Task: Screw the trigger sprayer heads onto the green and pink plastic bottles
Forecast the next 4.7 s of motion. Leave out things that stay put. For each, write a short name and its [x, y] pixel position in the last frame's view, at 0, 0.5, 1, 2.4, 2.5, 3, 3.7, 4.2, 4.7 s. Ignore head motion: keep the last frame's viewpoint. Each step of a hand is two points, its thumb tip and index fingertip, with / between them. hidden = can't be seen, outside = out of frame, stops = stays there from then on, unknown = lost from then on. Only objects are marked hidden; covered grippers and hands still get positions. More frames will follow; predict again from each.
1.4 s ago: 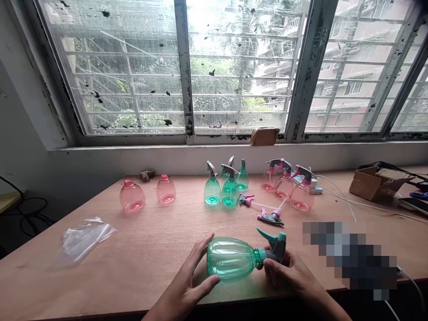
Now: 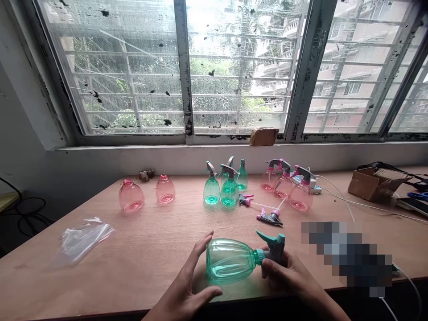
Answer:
green spray bottle with trigger head: [232, 260] [232, 262] [232, 261] [239, 255] [242, 252] [232, 208] [219, 202] stops
pink plastic bottle: [131, 197] [131, 197] [131, 197] [131, 197] [131, 197] [131, 197] [131, 197] [131, 197] [155, 211]
pink and grey trigger sprayer head: [270, 218] [270, 218] [270, 218] [270, 218] [270, 218] [270, 218] [270, 218] [274, 222] [269, 230]
left hand: [219, 287]/[212, 238] [219, 283]/[215, 239] [216, 272]/[209, 236] [223, 292]/[217, 238] [222, 290]/[218, 239] [222, 293]/[228, 257] [225, 292]/[236, 271] [176, 217]/[178, 204] unknown
right hand: [264, 259]/[259, 254] [264, 261]/[257, 256] [265, 261]/[258, 254] [270, 248]/[263, 246] [270, 243]/[265, 244] [233, 187]/[236, 193] [247, 223]/[249, 203] [270, 232]/[265, 223] [266, 239]/[259, 228]

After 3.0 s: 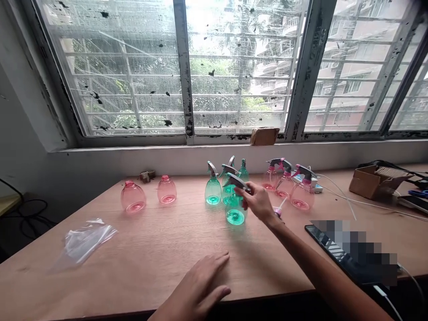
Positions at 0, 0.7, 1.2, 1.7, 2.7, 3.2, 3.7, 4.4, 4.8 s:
green spray bottle with trigger head: [235, 209] [221, 203] stops
pink plastic bottle: [133, 198] [133, 198] [133, 198] [157, 212] [214, 246] [215, 248] [223, 255] [228, 257] [228, 257]
pink and grey trigger sprayer head: [277, 212] [277, 212] [277, 223] [273, 231] [279, 236] [286, 232] [308, 225] [295, 219] [306, 218]
left hand: [226, 294]/[231, 258] [230, 293]/[240, 272] [179, 218]/[181, 205] unknown
right hand: [235, 187]/[238, 193] [250, 223]/[251, 203] [273, 232]/[267, 224] [269, 239]/[262, 228] [275, 242]/[265, 226] [283, 238]/[277, 227] [305, 228]/[295, 224] [298, 229]/[287, 231] [304, 224]/[299, 226]

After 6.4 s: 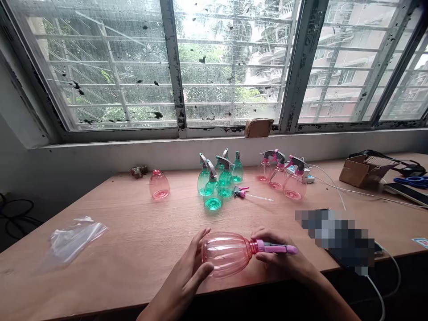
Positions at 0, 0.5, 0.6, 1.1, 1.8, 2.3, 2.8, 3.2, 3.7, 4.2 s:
pink and grey trigger sprayer head: [273, 248] [273, 239] [273, 240] [273, 242] [274, 241] stops
left hand: [212, 263]/[210, 229] [217, 284]/[214, 234] [216, 283]/[214, 234] [214, 268]/[209, 232] [215, 271]/[211, 237] [214, 270]/[211, 233] [218, 281]/[209, 232] [222, 289]/[212, 235] [220, 288]/[212, 234] [218, 285]/[213, 235]

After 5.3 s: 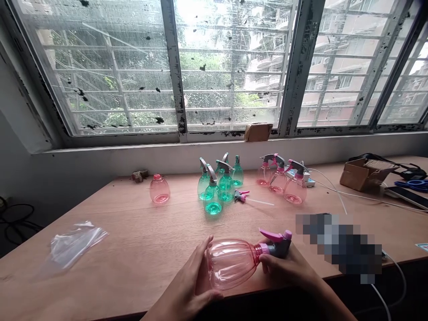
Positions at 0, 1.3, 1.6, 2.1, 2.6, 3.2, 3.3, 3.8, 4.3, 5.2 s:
left hand: [218, 297]/[211, 237] [214, 281]/[211, 241] [217, 294]/[209, 240] [218, 292]/[213, 242] [219, 293]/[213, 241] [218, 291]/[210, 239] [217, 294]/[210, 239] [218, 296]/[211, 240] [218, 294]/[210, 240] [215, 282]/[209, 238]
right hand: [257, 257]/[256, 247] [258, 259]/[256, 254] [257, 260]/[254, 251] [257, 260]/[252, 244] [258, 262]/[251, 240] [255, 260]/[250, 247] [256, 260]/[252, 252] [254, 263]/[257, 265] [256, 266]/[253, 252] [257, 259]/[258, 256]

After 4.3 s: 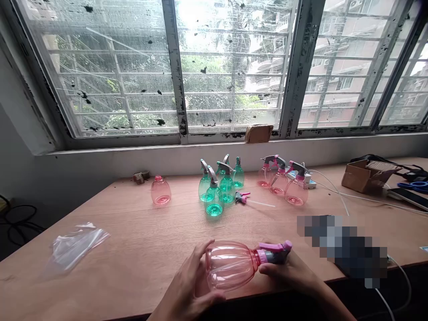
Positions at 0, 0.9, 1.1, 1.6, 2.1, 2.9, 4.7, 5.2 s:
pink plastic bottle: [231, 265] [229, 263] [229, 265] [230, 262] [231, 254] [275, 188] [273, 191] [273, 191]
pink plastic bottle: [160, 192] [160, 192] [160, 192] [160, 192] [160, 192] [160, 192] [169, 199] [199, 243]
pink and grey trigger sprayer head: [276, 253] [274, 251] [275, 254] [271, 244] [267, 233] [277, 164] [276, 169] [276, 169]
left hand: [219, 296]/[211, 241] [216, 284]/[210, 240] [217, 292]/[211, 243] [220, 289]/[211, 243] [219, 284]/[212, 239] [224, 292]/[225, 252] [171, 200]/[169, 196] [203, 264]/[188, 230]
right hand: [257, 268]/[253, 254] [258, 261]/[259, 258] [259, 262]/[263, 263] [257, 245]/[261, 258] [261, 246]/[255, 237] [275, 171]/[281, 169] [259, 221]/[253, 206] [236, 206]/[234, 204]

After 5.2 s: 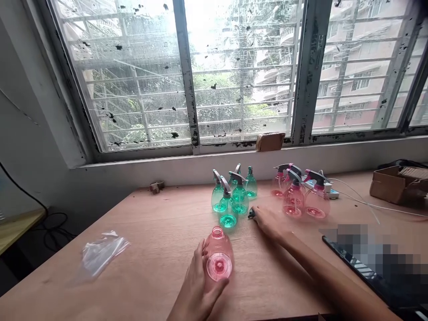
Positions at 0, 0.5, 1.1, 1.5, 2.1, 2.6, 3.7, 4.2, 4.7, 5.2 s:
pink plastic bottle: [218, 255] [223, 261] [233, 269] [231, 266] [234, 270] [239, 275] [243, 277] [244, 277] [244, 278] [245, 274]
pink and grey trigger sprayer head: [253, 214] [281, 232] [294, 236] [304, 237] [282, 242] [280, 255] hidden hidden [289, 260] [289, 259]
left hand: [221, 279]/[205, 241] [226, 281]/[215, 245] [226, 286]/[218, 249] [225, 282]/[215, 249] [228, 291]/[219, 251] [233, 302]/[223, 252] [227, 289]/[223, 252] unknown
right hand: [252, 216]/[250, 214] [288, 239]/[290, 224] [300, 239]/[299, 228] [309, 239]/[311, 235] [285, 249]/[284, 227] [277, 266]/[267, 254] unknown

